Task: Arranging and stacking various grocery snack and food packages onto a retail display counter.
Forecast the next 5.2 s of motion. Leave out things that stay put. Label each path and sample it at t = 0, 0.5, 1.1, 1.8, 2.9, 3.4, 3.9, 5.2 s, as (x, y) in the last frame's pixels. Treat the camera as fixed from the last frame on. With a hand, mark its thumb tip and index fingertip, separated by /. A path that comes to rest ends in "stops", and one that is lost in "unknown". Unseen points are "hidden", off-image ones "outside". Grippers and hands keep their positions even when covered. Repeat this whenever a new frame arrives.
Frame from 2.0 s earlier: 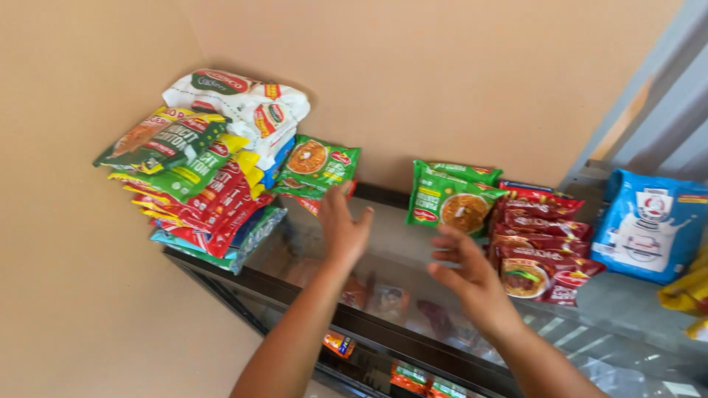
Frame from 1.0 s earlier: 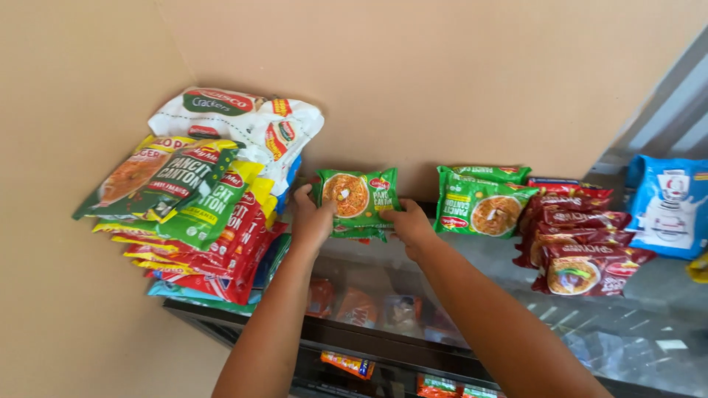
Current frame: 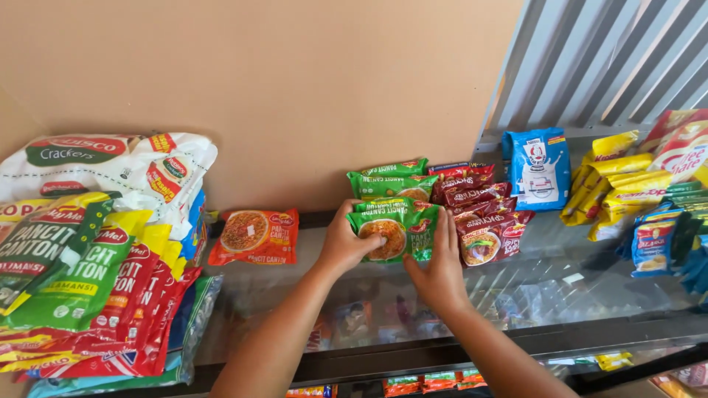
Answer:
bunch of small green noodle packs: (394, 229) (398, 227) (403, 225) (413, 215) stops
orange noodle pack: (256, 237) (256, 237) (256, 237) (256, 238) (392, 278) (435, 255) (437, 247) (433, 247)
left hand: (382, 238)/(366, 207) (388, 239)/(355, 204) (394, 236)/(362, 204) (276, 234)/(237, 215) (373, 300)/(365, 259) (405, 265)/(384, 236) (399, 263)/(384, 241) (227, 314)/(206, 309)
right hand: (408, 255)/(446, 208) (405, 275)/(403, 247) (401, 283)/(399, 245) (358, 303)/(354, 277) (405, 298)/(421, 260) (440, 286)/(450, 245) (446, 298)/(441, 252) (310, 310)/(288, 294)

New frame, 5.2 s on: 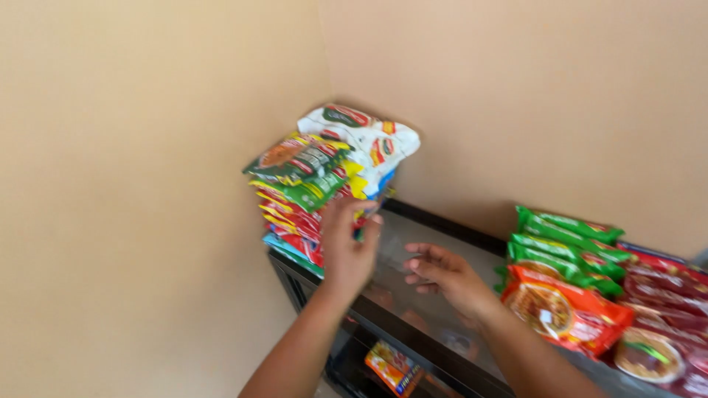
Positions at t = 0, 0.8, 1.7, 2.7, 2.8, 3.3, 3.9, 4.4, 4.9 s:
bunch of green and yellow Kasalo noodle packs: (301, 164) (314, 164) (427, 252) (439, 262) (443, 261) (455, 232) (474, 226) (478, 224) (479, 222)
left hand: (376, 218)/(369, 206) (281, 159)/(269, 152) (387, 256)/(381, 224) (411, 265)/(409, 221) (418, 260)/(417, 223) (436, 231)/(430, 204) (456, 223)/(446, 200) (461, 232)/(441, 189) (448, 235)/(436, 199)
right hand: (418, 265)/(409, 249) (331, 162)/(338, 174) (443, 275)/(456, 251) (448, 288)/(470, 255) (452, 284)/(468, 255) (463, 249)/(493, 225) (447, 258)/(472, 231) (449, 266)/(470, 237) (456, 266)/(465, 249)

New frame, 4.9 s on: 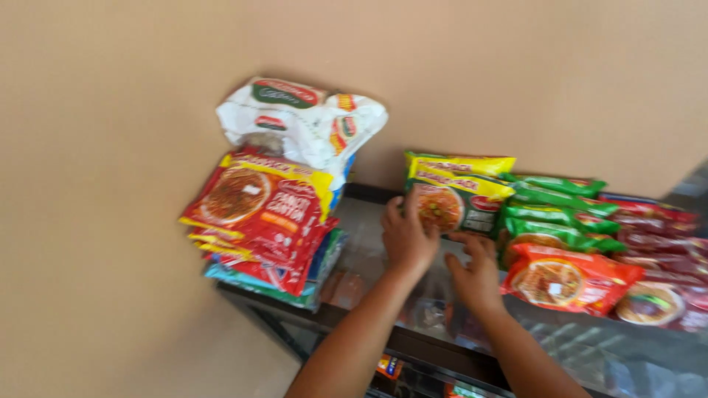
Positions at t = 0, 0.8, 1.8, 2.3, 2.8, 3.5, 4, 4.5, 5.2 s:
bunch of green and yellow Kasalo noodle packs: (458, 199) (462, 174) stops
bunch of red and yellow Kasalo noodle packs: (260, 202) (261, 193) (336, 233) (452, 235) (450, 221) (460, 227) (457, 228) (461, 209) (461, 209)
single red and yellow Kasalo noodle pack: (246, 245) (246, 245) (246, 245) (246, 245) (246, 245) (246, 245) (246, 245) (246, 245) (307, 253)
left hand: (435, 225)/(416, 187) (217, 192)/(183, 184) (284, 258)/(275, 218) (435, 267)/(418, 207) (436, 239)/(435, 217) (443, 235)/(397, 185) (443, 230)/(429, 181) (281, 181)/(261, 160) (279, 274)/(260, 223)
right hand: (448, 258)/(454, 235) (319, 203)/(314, 201) (369, 263)/(366, 234) (466, 255)/(481, 230) (462, 255)/(497, 219) (443, 285)/(460, 244) (445, 278)/(449, 257) (368, 261)/(360, 246) (348, 265)/(348, 256)

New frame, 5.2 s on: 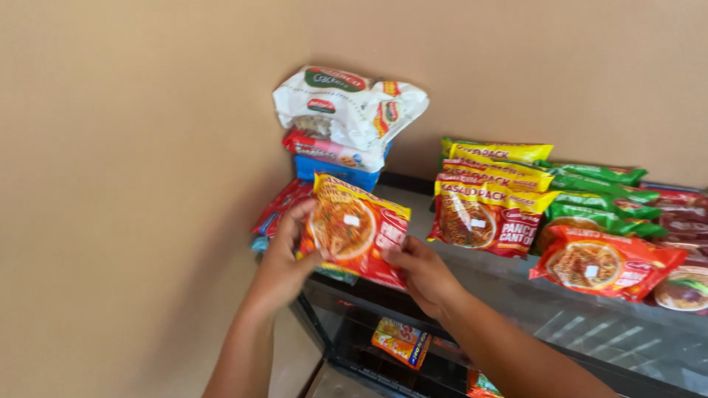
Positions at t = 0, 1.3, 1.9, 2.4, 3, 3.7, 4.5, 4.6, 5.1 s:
single red and yellow Kasalo noodle pack: (356, 231) (496, 243) (500, 249) stops
stack of candy bags with red Maxx bag: (282, 216) (282, 216) (282, 216) (329, 220) (343, 223) (346, 227) (362, 265) (369, 282) (459, 317)
left hand: (326, 251)/(312, 203) (460, 252)/(454, 236) (456, 246)/(436, 202) (306, 207)/(281, 189) (319, 217)/(296, 199) (318, 212)/(289, 196) (310, 261)/(300, 248) (319, 287)/(305, 261) (377, 327)/(381, 298)
right hand: (387, 250)/(387, 243) (500, 288)/(517, 257) (473, 292)/(475, 268) (393, 258)/(391, 246) (373, 240)/(376, 238) (380, 238)/(379, 233) (411, 269)/(407, 257) (420, 284)/(416, 267) (535, 341)/(526, 290)

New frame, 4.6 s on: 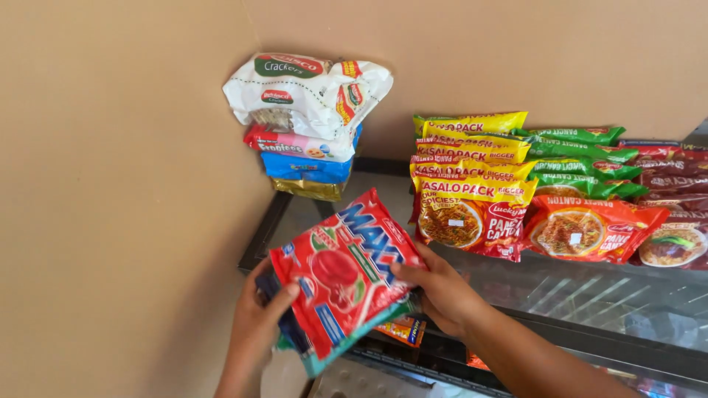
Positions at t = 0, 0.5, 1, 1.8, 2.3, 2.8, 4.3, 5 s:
stack of candy bags with red Maxx bag: (343, 271) (432, 292) (693, 349) outside outside outside outside outside
left hand: (293, 285)/(276, 260) (353, 319)/(357, 285) (602, 371)/(563, 305) outside outside outside outside outside
right hand: (394, 264)/(390, 246) (513, 303)/(500, 251) outside outside outside outside outside outside

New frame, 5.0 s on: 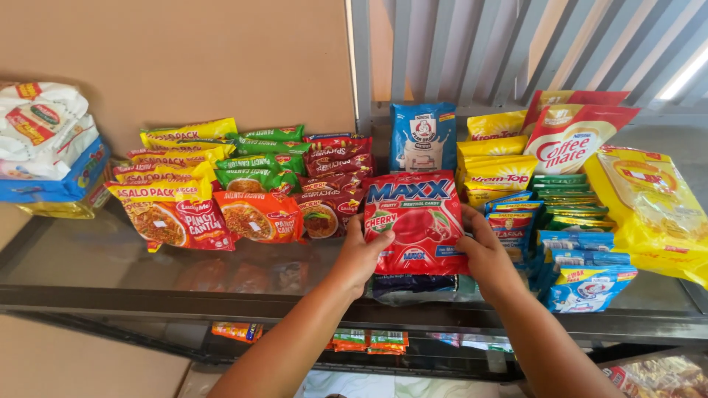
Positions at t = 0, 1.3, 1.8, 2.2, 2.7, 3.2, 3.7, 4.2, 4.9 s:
stack of candy bags with red Maxx bag: (415, 224) (402, 216) (317, 214) hidden hidden hidden hidden hidden hidden
white Rebisco crackers bag: (42, 124) (42, 124) (42, 124) (44, 116) (42, 134) (81, 170) (142, 224) (148, 261) (162, 255)
left hand: (391, 230)/(374, 216) (374, 250)/(366, 212) (125, 221)/(136, 205) (26, 181)/outside outside outside outside (26, 316)/outside (48, 313)/(24, 301)
right hand: (456, 243)/(455, 208) (377, 253)/(372, 215) (167, 267)/(155, 229) (60, 242)/(61, 224) (40, 241)/(44, 231) outside/(3, 191) (41, 216)/(32, 198) (23, 290)/(23, 257) (54, 287)/(52, 262)

